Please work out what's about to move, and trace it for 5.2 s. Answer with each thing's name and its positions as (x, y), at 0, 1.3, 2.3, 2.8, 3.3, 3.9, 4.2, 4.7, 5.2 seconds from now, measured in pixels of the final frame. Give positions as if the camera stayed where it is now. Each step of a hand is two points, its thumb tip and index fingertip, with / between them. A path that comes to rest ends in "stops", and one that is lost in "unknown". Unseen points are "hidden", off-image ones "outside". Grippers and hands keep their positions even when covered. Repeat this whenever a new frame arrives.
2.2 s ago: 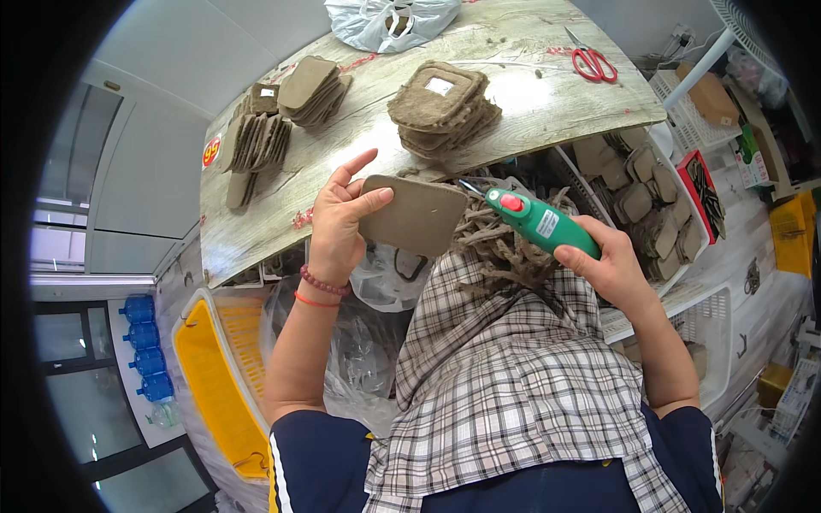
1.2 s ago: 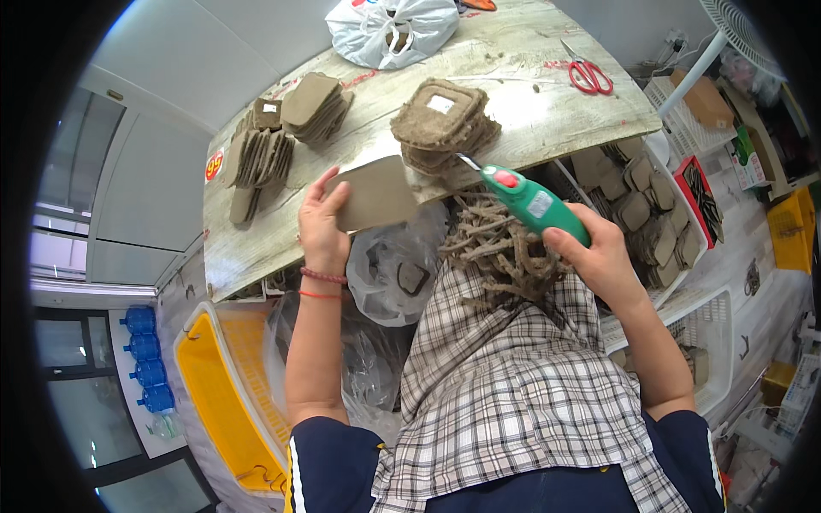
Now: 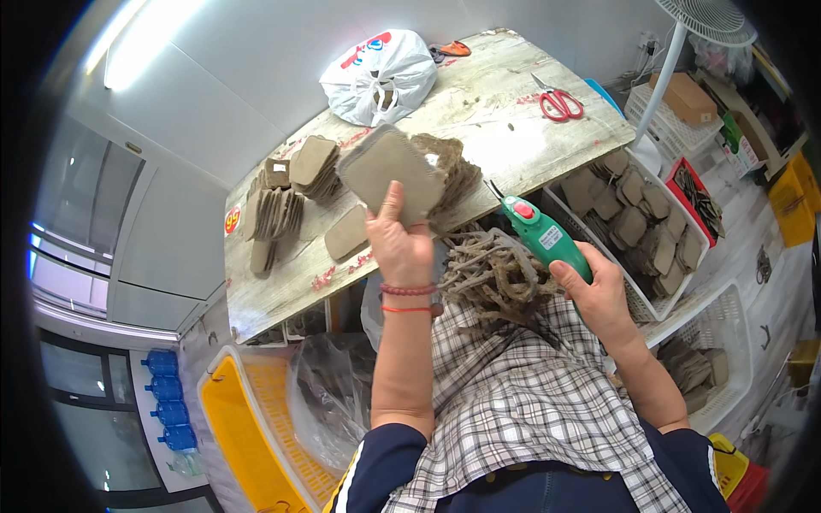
green electric scissors: (545, 237) (574, 237) (565, 271) (556, 287) (542, 291) (530, 254) (561, 259) (572, 264) (559, 241)
brown fabric pad: (390, 174) (487, 226) (486, 283) (451, 286) (465, 301) (392, 254) (355, 238) stops
brown fabric pad: hidden (426, 167) (426, 167) (426, 167) (426, 167) (426, 167) (426, 167) (428, 161) (363, 153)
left hand: (392, 183)/(381, 175) (488, 241)/(483, 219) (476, 284)/(476, 258) (447, 268)/(443, 257) (476, 289)/(472, 244) (386, 242)/(376, 214) (354, 214)/(335, 195) (438, 178)/(415, 157) (371, 161)/(361, 146)
right hand: (553, 265)/(556, 254) (584, 263)/(583, 258) (578, 291)/(579, 290) (570, 304)/(571, 300) (556, 311)/(560, 301) (543, 269)/(543, 269) (575, 274)/(572, 278) (583, 281)/(580, 286) (568, 264)/(566, 260)

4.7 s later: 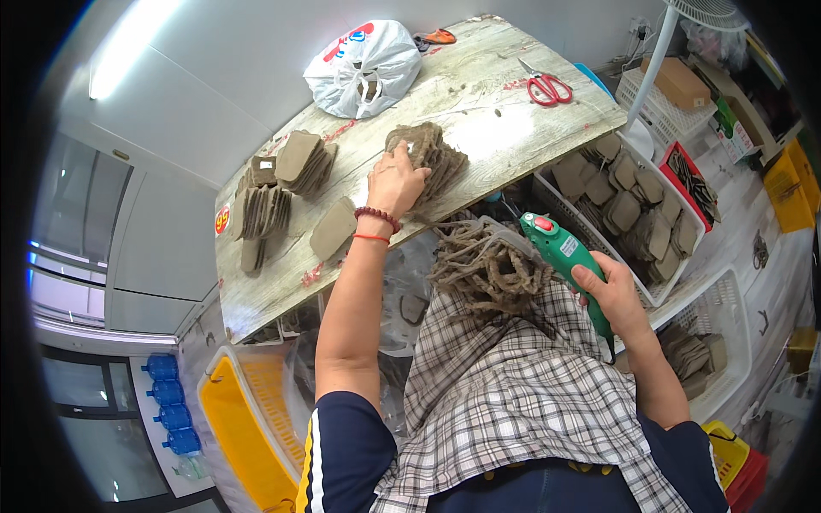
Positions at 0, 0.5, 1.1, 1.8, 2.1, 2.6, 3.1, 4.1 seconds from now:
green electric scissors: (564, 251) (550, 228) (541, 233) (556, 213) (578, 234) (563, 260) (554, 263) (528, 280)
brown fabric pad: (413, 150) (344, 145) (429, 167) (474, 205) (475, 219) (484, 255) (458, 270) (453, 293)
left hand: (425, 167)/(401, 147) (354, 153)/(343, 138) (432, 174)/(426, 162) (483, 220)/(479, 198) (471, 234)/(471, 212) (479, 264)/(483, 234) (451, 270)/(449, 252) (456, 279)/(457, 267)
right hand: (576, 269)/(573, 274) (560, 252)/(558, 247) (546, 261)/(549, 248) (562, 241)/(563, 233) (591, 259)/(587, 248) (572, 286)/(578, 265) (568, 281)/(569, 281) (544, 301)/(546, 286)

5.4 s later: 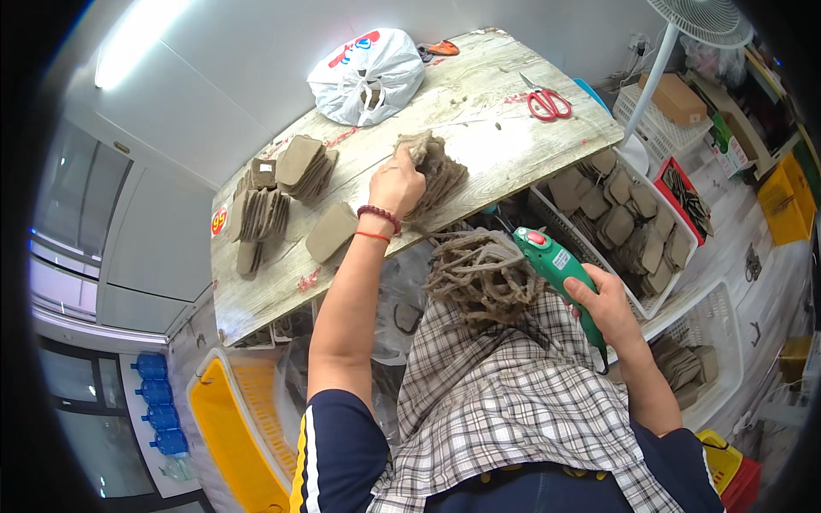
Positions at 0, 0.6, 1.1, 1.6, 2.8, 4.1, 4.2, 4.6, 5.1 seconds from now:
green electric scissors: (555, 263) (538, 247) (548, 243) (563, 226) (553, 264) (528, 266) (526, 269) (510, 275) (546, 249)
brown fabric pad: (413, 151) (416, 172) (453, 183) (485, 216) (467, 269) (415, 274) (411, 273) (416, 277) (338, 231)
left hand: (410, 169)/(408, 160) (422, 182)/(405, 171) (458, 197)/(449, 181) (492, 232)/(485, 212) (450, 273)/(452, 250) (407, 257)/(406, 248) (402, 256)/(401, 248) (405, 259)/(404, 250) (331, 222)/(308, 205)
right hand: (569, 281)/(566, 286) (545, 273)/(546, 263) (553, 271)/(554, 259) (570, 254)/(570, 249) (566, 285)/(565, 283) (541, 283)/(544, 281) (540, 287)/(544, 283) (523, 296)/(529, 285) (555, 266)/(556, 266)

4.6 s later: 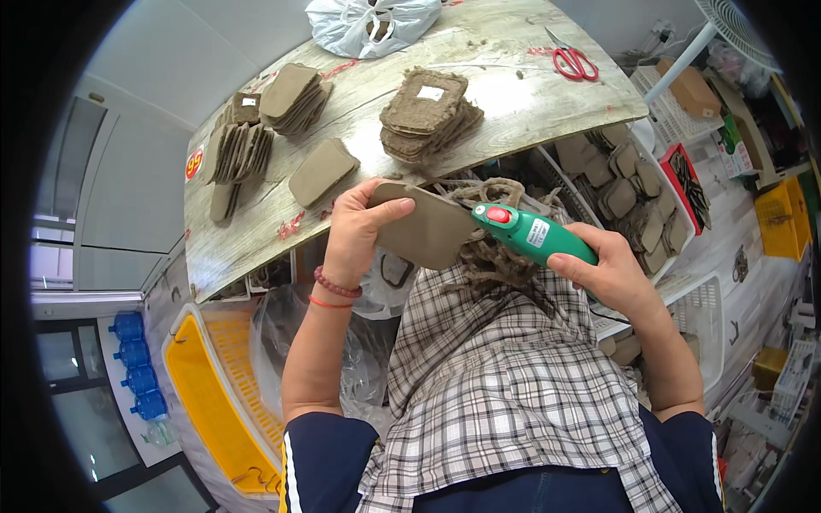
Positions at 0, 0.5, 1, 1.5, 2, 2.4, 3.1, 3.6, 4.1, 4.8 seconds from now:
green electric scissors: (534, 235) (572, 211) (579, 221) (565, 205) (574, 205) (589, 190) (608, 221) (589, 214) (583, 235) (556, 233)
brown fabric pad: (423, 226) (326, 168) stops
brown fabric pad: (426, 101) (426, 101) (422, 91) (435, 98) (476, 113) (513, 146) (509, 176) (517, 212) (469, 210) (489, 255)
left hand: (409, 204)/(409, 193) (318, 159)/(293, 140) (420, 114)/(414, 104) (428, 110)/(408, 95) (475, 128)/(457, 110) (510, 162)/(495, 141) (486, 187)/(488, 162) (501, 218)/(503, 190) (455, 184)/(452, 174) (494, 234)/(495, 209)
right hand: (550, 260)/(550, 249) (583, 231)/(578, 232) (591, 242)/(584, 243) (575, 235)/(573, 225) (579, 233)/(578, 223) (594, 218)/(589, 212) (620, 249)/(619, 229) (601, 244)/(599, 232) (601, 256)/(592, 254) (575, 256)/(570, 249)

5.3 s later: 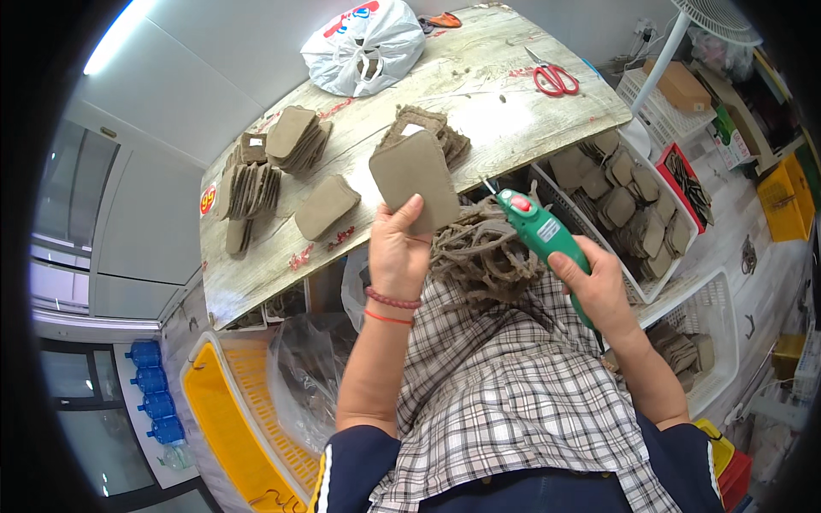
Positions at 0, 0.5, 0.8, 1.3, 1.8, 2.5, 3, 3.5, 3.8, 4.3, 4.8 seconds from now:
green electric scissors: (544, 232) (537, 226) (542, 212) (526, 246) (541, 219) (551, 257) (532, 260) (561, 236) (560, 238) (545, 218) (557, 224)
brown fabric pad: (414, 182) (454, 193) (468, 204) (408, 188) (451, 203) (435, 229) (443, 250) (323, 206) stops
brown fabric pad: (412, 128) (412, 128) (412, 128) (412, 128) (412, 128) (412, 128) (412, 128) (412, 128) (411, 132) (407, 131) (453, 148)
left hand: (414, 198)/(405, 181) (461, 210)/(449, 191) (476, 221)/(466, 200) (421, 206)/(403, 186) (459, 224)/(442, 194) (419, 244)/(423, 207) (428, 265)/(436, 227) (300, 195)/(299, 178) (417, 153)/(406, 130) (401, 143)/(387, 129) (455, 161)/(439, 144)
right hand: (553, 257)/(553, 250) (544, 257)/(549, 242) (550, 241)/(551, 233) (535, 272)/(542, 256) (548, 252)/(552, 238) (564, 288)/(568, 257) (543, 291)/(550, 260) (567, 262)/(570, 251) (568, 264)/(571, 252) (553, 246)/(557, 235) (563, 253)/(563, 243)

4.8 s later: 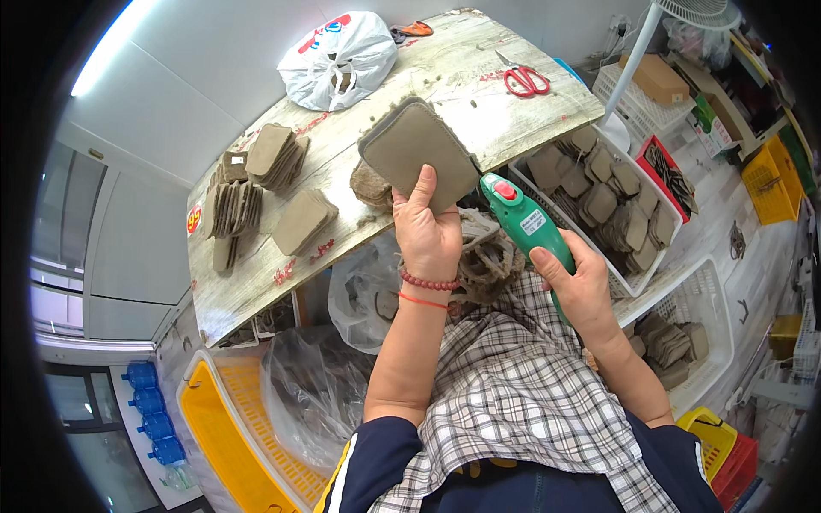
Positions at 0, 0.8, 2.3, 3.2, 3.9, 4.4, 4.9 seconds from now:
green electric scissors: (527, 223) (560, 224) (527, 269) (475, 269) (535, 247) (524, 225) (527, 228)
brown fabric pad: (418, 156) (461, 207) (414, 269) (435, 308) (297, 219) stops
brown fabric pad: hidden (382, 166) (382, 166) (382, 166) (383, 157) (347, 145) (418, 160)
left hand: (424, 169)/(408, 153) (456, 221)/(455, 196) (407, 249)/(403, 238) (431, 289)/(426, 222) (394, 179)/(381, 156) (352, 158)/(339, 145) (423, 171)/(407, 158)
right hand: (535, 251)/(536, 242) (571, 252)/(570, 241) (544, 289)/(542, 280) (495, 288)/(493, 274) (547, 267)/(544, 266) (534, 251)/(534, 244) (534, 259)/(537, 245)

